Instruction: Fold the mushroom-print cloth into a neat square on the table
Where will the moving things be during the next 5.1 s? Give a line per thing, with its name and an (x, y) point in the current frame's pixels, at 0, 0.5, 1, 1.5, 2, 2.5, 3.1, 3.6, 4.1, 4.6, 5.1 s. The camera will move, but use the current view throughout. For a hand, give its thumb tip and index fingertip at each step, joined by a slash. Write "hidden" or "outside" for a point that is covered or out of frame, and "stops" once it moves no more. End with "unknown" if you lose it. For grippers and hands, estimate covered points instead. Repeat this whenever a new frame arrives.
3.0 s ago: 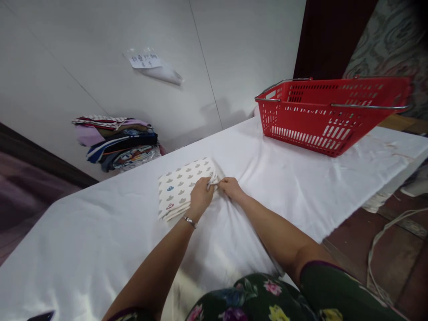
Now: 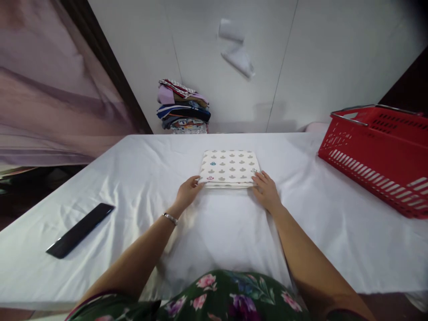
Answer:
left hand: (202, 184)/(200, 178) (202, 187)/(202, 182) (208, 175)/(204, 179) (207, 180)/(204, 181) (206, 182)/(203, 183) (202, 167)/(203, 171) (206, 164)/(206, 167) (206, 156)/(203, 154) (220, 168)/(215, 161) stops
right hand: (254, 187)/(251, 178) (259, 186)/(253, 181) (259, 187)/(253, 181) (257, 185)/(251, 181) (233, 168)/(236, 162) (234, 169)/(237, 162) (233, 169)/(236, 162) (233, 169)/(236, 162) (233, 168)/(235, 162) (247, 152)/(250, 158) (247, 151)/(251, 155)

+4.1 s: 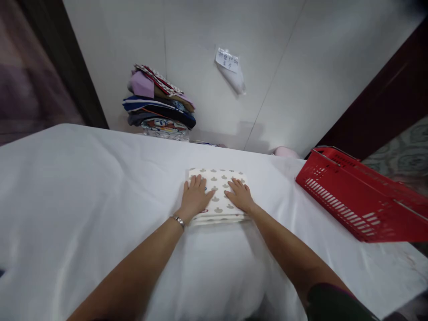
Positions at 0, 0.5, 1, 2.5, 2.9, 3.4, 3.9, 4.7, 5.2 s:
left hand: (213, 191)/(206, 180) (212, 190)/(205, 180) (212, 191)/(205, 180) (213, 191)/(206, 180) (212, 191)/(206, 181) (213, 191)/(207, 180) (193, 201)/(189, 203) (198, 212)/(194, 205) (208, 216)/(209, 214)
right hand: (227, 191)/(228, 183) (240, 173)/(242, 179) (240, 171)/(242, 176) (249, 195)/(255, 189) (249, 197)/(253, 189) (233, 204)/(233, 193) (234, 203)/(234, 193) (235, 204)/(234, 193) (231, 215)/(226, 211)

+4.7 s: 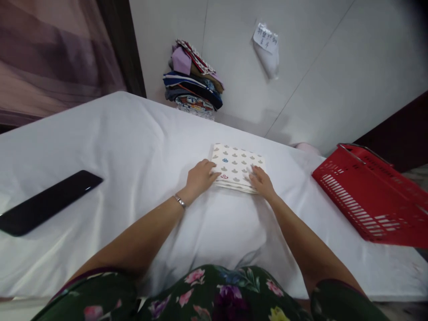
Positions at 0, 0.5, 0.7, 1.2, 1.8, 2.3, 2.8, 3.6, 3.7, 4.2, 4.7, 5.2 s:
left hand: (219, 174)/(216, 170) (226, 179)/(226, 180) (227, 179)/(225, 180) (224, 181)/(226, 180) (226, 180)/(224, 182) (226, 180)/(225, 183) (224, 183)/(225, 183) (223, 181)/(222, 183) (224, 184)/(224, 183) (220, 181)/(221, 182) (221, 182)/(221, 184) (220, 184)/(222, 183)
right hand: (249, 178)/(249, 169) (244, 184)/(240, 181) (247, 183)/(242, 182) (254, 188)/(249, 184) (262, 190)/(256, 187) (267, 192)/(261, 188) (267, 194)/(260, 189) (256, 192)/(251, 186) (256, 193)/(251, 187) (255, 192)/(250, 186) (241, 196)/(237, 182) (234, 181)/(235, 170)

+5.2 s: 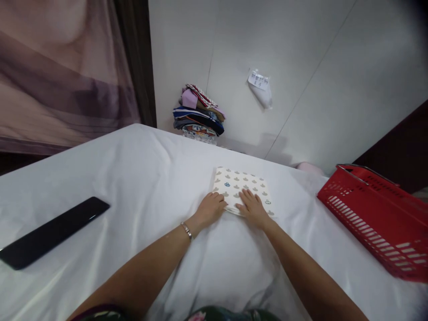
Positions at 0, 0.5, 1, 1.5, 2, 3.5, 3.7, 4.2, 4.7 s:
cream mushroom-print cloth: (241, 191) (241, 191) (241, 194) (243, 198) stops
left hand: (225, 209)/(226, 208) (221, 175)/(217, 173) (226, 171)/(221, 168) (223, 179)/(220, 179) (224, 212)/(218, 206) (216, 219)/(223, 213) (232, 214)/(234, 203) stops
right hand: (239, 205)/(239, 193) (241, 203)/(240, 194) (262, 196)/(270, 189) (263, 192)/(264, 181) (248, 181)/(245, 171) (249, 235)/(244, 216) (248, 230)/(248, 210) (253, 204)/(258, 193) (254, 189)/(259, 183)

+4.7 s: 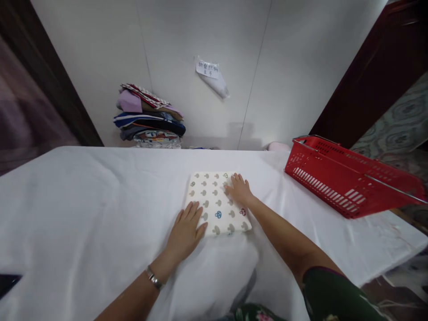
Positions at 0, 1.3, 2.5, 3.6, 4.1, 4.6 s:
cream mushroom-print cloth: (216, 202) (217, 202) (233, 220) (231, 216) (230, 216) (234, 220)
left hand: (204, 224)/(203, 210) (195, 200)/(193, 202) (211, 222)/(203, 231) (227, 223)/(222, 209) (227, 224)/(221, 209) (217, 200)/(212, 191)
right hand: (225, 186)/(230, 177) (240, 201)/(236, 202) (254, 201)/(255, 193) (272, 221)/(274, 225) (270, 220)/(272, 224) (267, 219)/(270, 222)

